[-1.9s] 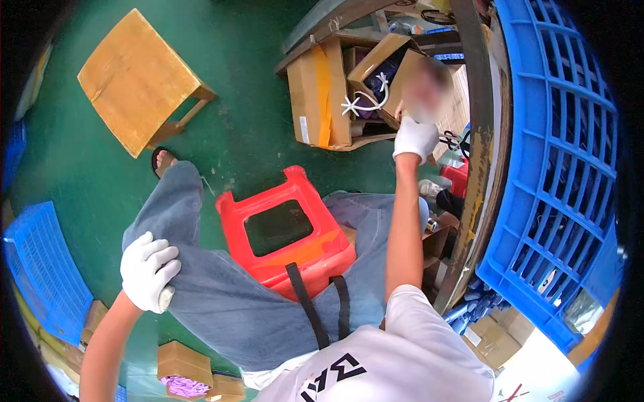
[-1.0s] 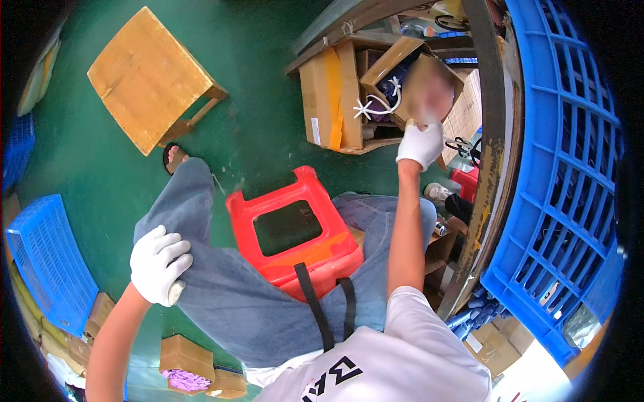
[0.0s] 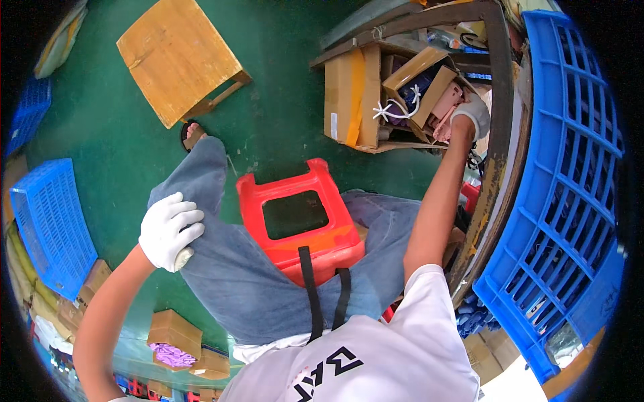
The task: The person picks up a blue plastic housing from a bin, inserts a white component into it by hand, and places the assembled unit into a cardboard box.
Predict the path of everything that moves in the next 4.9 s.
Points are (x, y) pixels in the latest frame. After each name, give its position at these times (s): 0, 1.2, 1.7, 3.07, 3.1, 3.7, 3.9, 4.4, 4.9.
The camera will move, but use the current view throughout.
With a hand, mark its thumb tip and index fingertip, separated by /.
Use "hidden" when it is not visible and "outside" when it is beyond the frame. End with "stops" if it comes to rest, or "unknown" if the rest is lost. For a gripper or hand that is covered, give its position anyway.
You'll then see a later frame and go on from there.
blue plastic housing: hidden hidden hidden (389, 345) (389, 343) (418, 348) (419, 346) (409, 340) (429, 333)
left hand: (196, 254)/(200, 229) (243, 183)/(246, 173) (343, 199)/(320, 194) (389, 350)/(399, 331) (389, 348)/(399, 331) (409, 354)/(434, 339) (412, 354)/(436, 335) (409, 346)/(408, 333) (423, 341)/(437, 324)
right hand: (467, 101)/(470, 99) (288, 173)/(281, 171) (343, 314)/(343, 309) (416, 355)/(425, 357) (415, 354)/(424, 355) (413, 344)/(421, 344) (414, 343)/(420, 343) (408, 340)/(411, 339) (422, 357)/(427, 355)

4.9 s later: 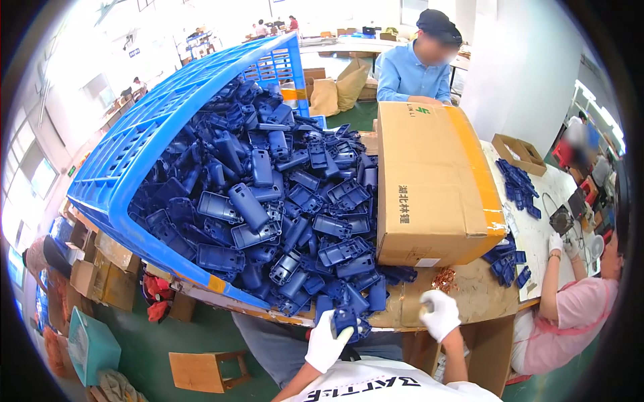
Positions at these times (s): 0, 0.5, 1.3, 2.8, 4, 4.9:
blue plastic housing: (347, 323) (346, 319) (344, 315) (385, 317) (357, 309) (355, 305)
left hand: (352, 330)/(342, 314) (352, 325)/(341, 308) (343, 323)/(336, 307) (375, 318)/(382, 302) (353, 321)/(353, 302) (348, 314)/(350, 300)
right hand: (421, 309)/(422, 303) (352, 323)/(350, 314) (345, 312)/(346, 305) (386, 325)/(403, 305) (362, 327)/(355, 315) (363, 329)/(351, 314)

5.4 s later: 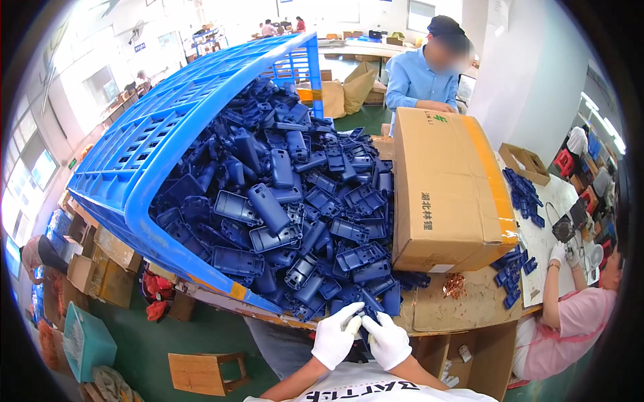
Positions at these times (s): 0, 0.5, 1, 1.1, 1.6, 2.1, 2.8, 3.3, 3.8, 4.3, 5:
blue plastic housing: (368, 307) (369, 305) (366, 303) (366, 303) (376, 316) (409, 316) (420, 317) (418, 320) (404, 323) (468, 308) (532, 275)
left hand: (358, 318)/(361, 304) (359, 314)/(361, 298) (355, 316)/(355, 296) (357, 316)/(355, 295) (376, 322)/(379, 301) (393, 336)/(409, 311) (397, 346)/(414, 320) (397, 344)/(414, 323) (386, 341)/(400, 323) (392, 347)/(406, 333) (379, 348)/(389, 337)
right hand: (373, 334)/(362, 319) (373, 331)/(364, 315) (357, 333)/(360, 310) (358, 334)/(361, 310) (368, 332)/(377, 311) (406, 322)/(410, 305) (412, 331)/(417, 307) (409, 332)/(411, 310) (399, 332)/(400, 316) (465, 315)/(469, 310) (516, 257)/(521, 250)

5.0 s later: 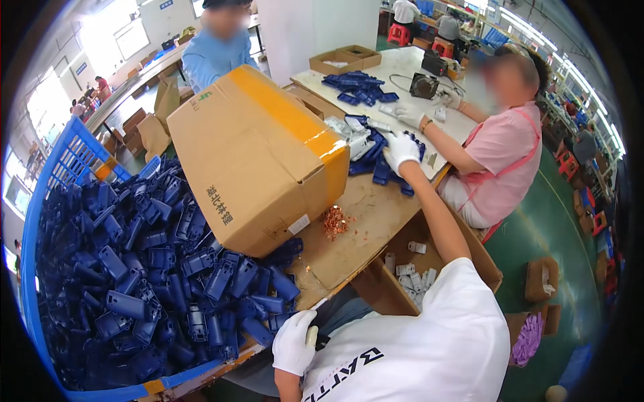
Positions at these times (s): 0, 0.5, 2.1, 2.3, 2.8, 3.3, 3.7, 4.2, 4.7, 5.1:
white plastic housing: hidden (352, 131) (331, 304) (333, 301) (329, 297) (324, 302) (321, 304) (335, 289) (370, 287) (376, 302)
right hand: (386, 147)/(387, 137) (355, 152)/(352, 147) (359, 233)/(359, 229) (358, 234)/(359, 230) (355, 236)/(352, 228) (363, 230)/(362, 222) (371, 231)/(371, 225) (343, 285)/(341, 279) (361, 284)/(369, 276) (365, 296)/(371, 290)

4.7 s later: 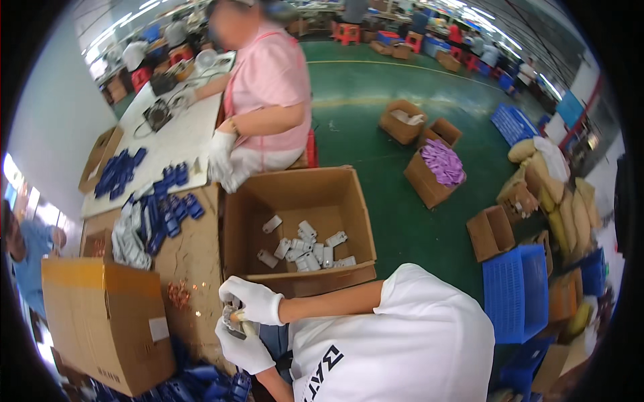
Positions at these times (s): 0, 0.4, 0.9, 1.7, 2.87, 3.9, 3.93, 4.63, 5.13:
white plastic housing: (232, 318) (256, 316) (237, 310) (232, 319) (163, 177) stops
white plastic housing: hidden hidden hidden hidden (142, 205) (230, 341) (233, 339) stops
left hand: (244, 321)/(227, 316) (254, 318)/(249, 312) (232, 309)/(230, 307) (233, 316)/(224, 311) (228, 353)/(211, 344) (234, 337)/(221, 330) stops
right hand: (235, 316)/(232, 306) (256, 314)/(255, 306) (243, 312)/(236, 304) (247, 325)/(227, 300) (140, 206)/(147, 193) (202, 294)/(195, 287) stops

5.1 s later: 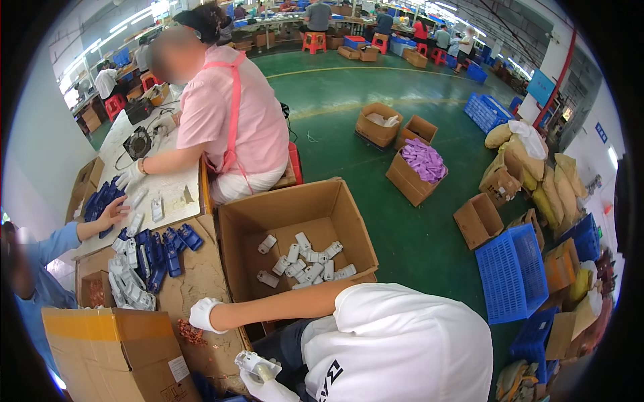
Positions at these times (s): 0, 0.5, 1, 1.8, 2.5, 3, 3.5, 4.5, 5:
white plastic housing: (258, 365) (258, 367) (259, 370) (260, 371) (244, 371) (244, 373) (233, 368) (246, 352) (256, 361)
left hand: (261, 362)/(242, 359) (262, 364)/(242, 359) (262, 367)/(240, 364) (259, 372)/(249, 369) (248, 370)/(230, 373) (247, 370)/(230, 369) (241, 364)/(224, 364) (249, 359)/(236, 354) (262, 362)/(246, 363)
right hand: (212, 324)/(210, 322) (216, 327)/(212, 324) (216, 319)/(211, 318) (214, 319)/(211, 321) (228, 357)/(219, 358) (236, 367)/(224, 367) (232, 363)/(223, 363) (247, 360)/(239, 352) (254, 365)/(253, 354)

